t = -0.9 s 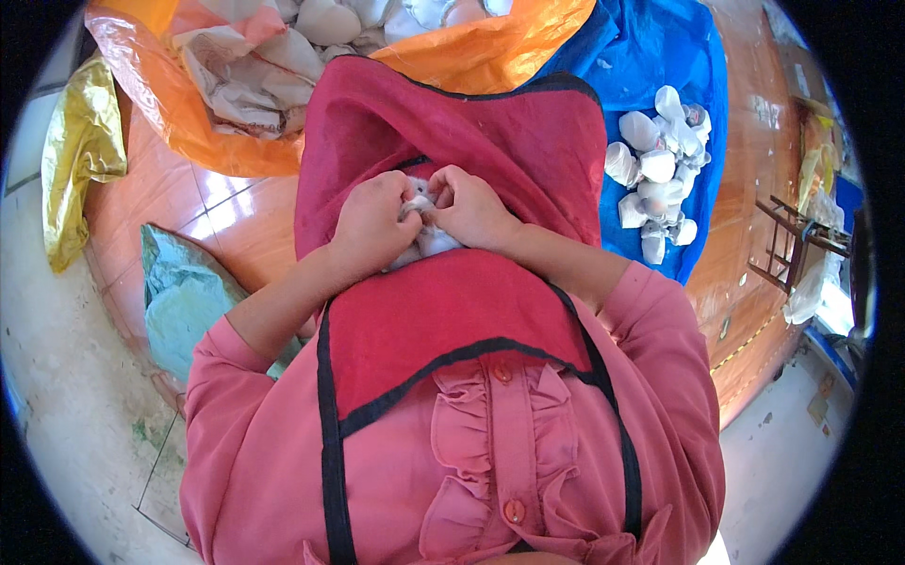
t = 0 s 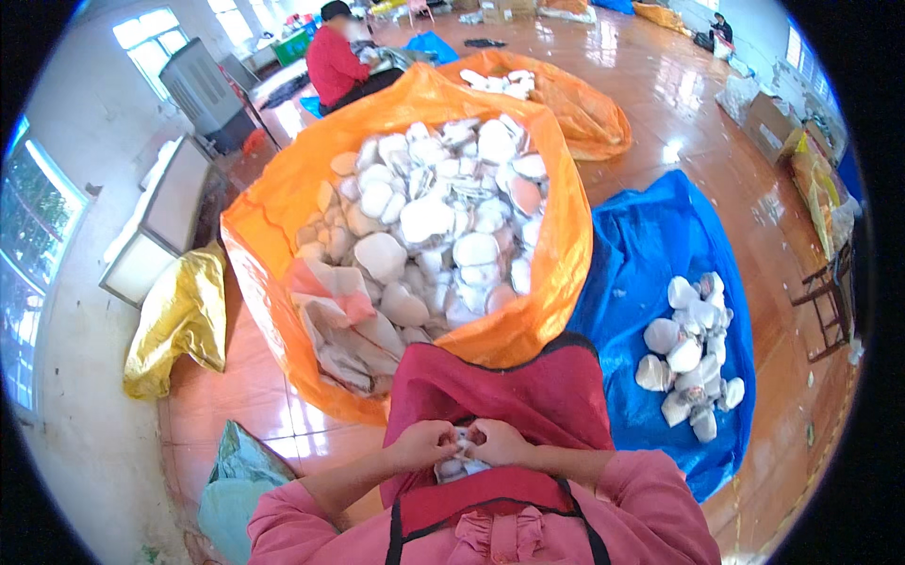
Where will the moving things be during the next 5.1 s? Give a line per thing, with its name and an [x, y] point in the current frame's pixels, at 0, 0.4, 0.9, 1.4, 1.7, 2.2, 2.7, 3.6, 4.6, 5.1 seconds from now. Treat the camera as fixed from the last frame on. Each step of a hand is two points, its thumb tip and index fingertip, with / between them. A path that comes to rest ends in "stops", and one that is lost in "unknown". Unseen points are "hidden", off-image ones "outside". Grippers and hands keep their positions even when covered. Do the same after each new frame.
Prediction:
white and gray fabric piece: [461, 458] [467, 459] [483, 450] [485, 443] [490, 443] [482, 450] [480, 457] [490, 428] [512, 428] [509, 426]
left hand: [458, 447]/[451, 442] [466, 451]/[461, 440] [467, 447]/[469, 440] [474, 436]/[485, 426] [482, 422]/[486, 415] [494, 433]/[479, 422] [478, 458]/[483, 441] [474, 416]/[484, 406] [501, 414]/[503, 410] [501, 416]/[506, 404]
right hand: [462, 448]/[469, 438] [470, 451]/[478, 442] [484, 444]/[483, 439] [489, 423]/[479, 400] [491, 414]/[482, 404] [484, 420]/[478, 415] [486, 425]/[476, 429] [501, 408]/[496, 391] [521, 393]/[518, 384] [521, 396]/[519, 384]

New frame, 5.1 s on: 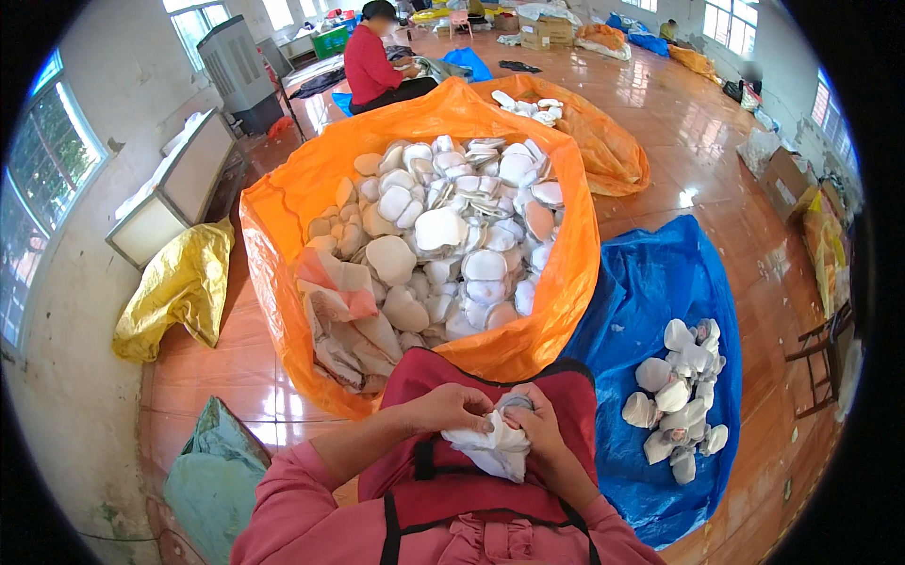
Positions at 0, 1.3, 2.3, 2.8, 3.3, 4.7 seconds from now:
white and gray fabric piece: [495, 439] [504, 436] [492, 433] [481, 444] [485, 456] [480, 456]
left hand: [488, 428]/[495, 417] [499, 438]/[493, 420] [488, 423]/[488, 415] [482, 432]/[488, 424] [495, 442]/[493, 439] [478, 463]/[473, 449]
right hand: [510, 411]/[510, 400] [513, 395]/[515, 386] [520, 411]/[504, 389] [498, 437]/[502, 410] [498, 443]/[501, 429] [495, 458]/[483, 438]

